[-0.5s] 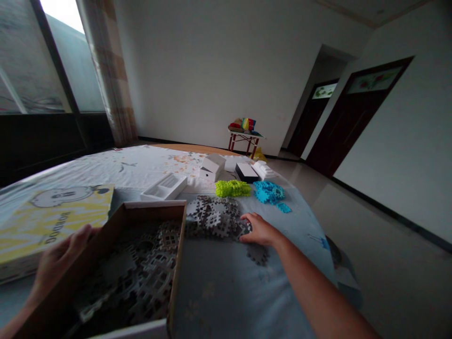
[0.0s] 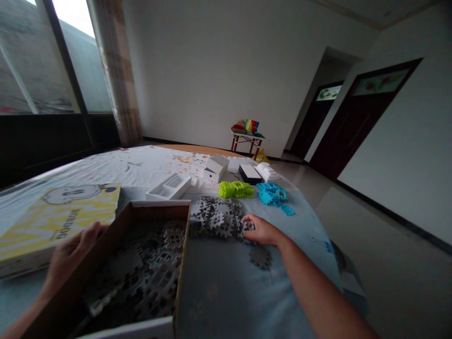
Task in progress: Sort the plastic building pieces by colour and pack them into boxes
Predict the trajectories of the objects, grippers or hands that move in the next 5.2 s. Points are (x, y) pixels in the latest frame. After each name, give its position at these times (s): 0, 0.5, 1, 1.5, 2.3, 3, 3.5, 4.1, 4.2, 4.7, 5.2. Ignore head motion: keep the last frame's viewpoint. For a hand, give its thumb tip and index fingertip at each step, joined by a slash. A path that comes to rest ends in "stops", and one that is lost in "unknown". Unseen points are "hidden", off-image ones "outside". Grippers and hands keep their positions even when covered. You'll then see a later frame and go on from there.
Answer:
grey plastic building pieces, small bunch: (247, 229) (241, 197) (160, 256) (160, 256) hidden hidden hidden hidden hidden hidden hidden
bunch of grey building pieces: hidden hidden hidden hidden hidden (219, 222) (226, 224) (222, 198) (204, 204) (160, 257) (160, 257)
right hand: (246, 235)/(242, 223) (239, 203)/(236, 192) (170, 224)/(176, 192) (245, 255)/(246, 238) (177, 222)/(183, 201) (214, 232)/(218, 213) (223, 242)/(222, 223) (211, 199)/(214, 196) (193, 200)/(199, 197) (180, 198)/(182, 192) (223, 212)/(228, 199)

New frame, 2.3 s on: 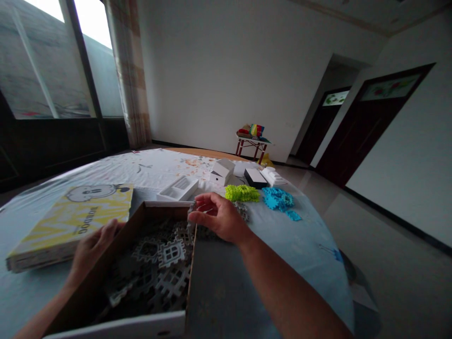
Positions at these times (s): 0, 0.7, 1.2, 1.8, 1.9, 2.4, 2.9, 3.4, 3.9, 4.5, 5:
bunch of grey building pieces: hidden (226, 224) (232, 226) (229, 200) (212, 206) (171, 255) (171, 255) (171, 255) (171, 255) (171, 255) hidden
grey square building piece: hidden hidden hidden hidden hidden hidden (234, 208) (235, 210) (241, 208) (213, 195) (133, 247)
right hand: (191, 221)/(195, 202) (221, 233)/(225, 215) (230, 243)/(229, 224) (221, 200)/(222, 198) (205, 201)/(209, 198) (193, 198)/(193, 193) (230, 214)/(235, 202) (230, 220)/(234, 203) (236, 214)/(241, 202) (200, 211)/(205, 191) (204, 200)/(205, 193)

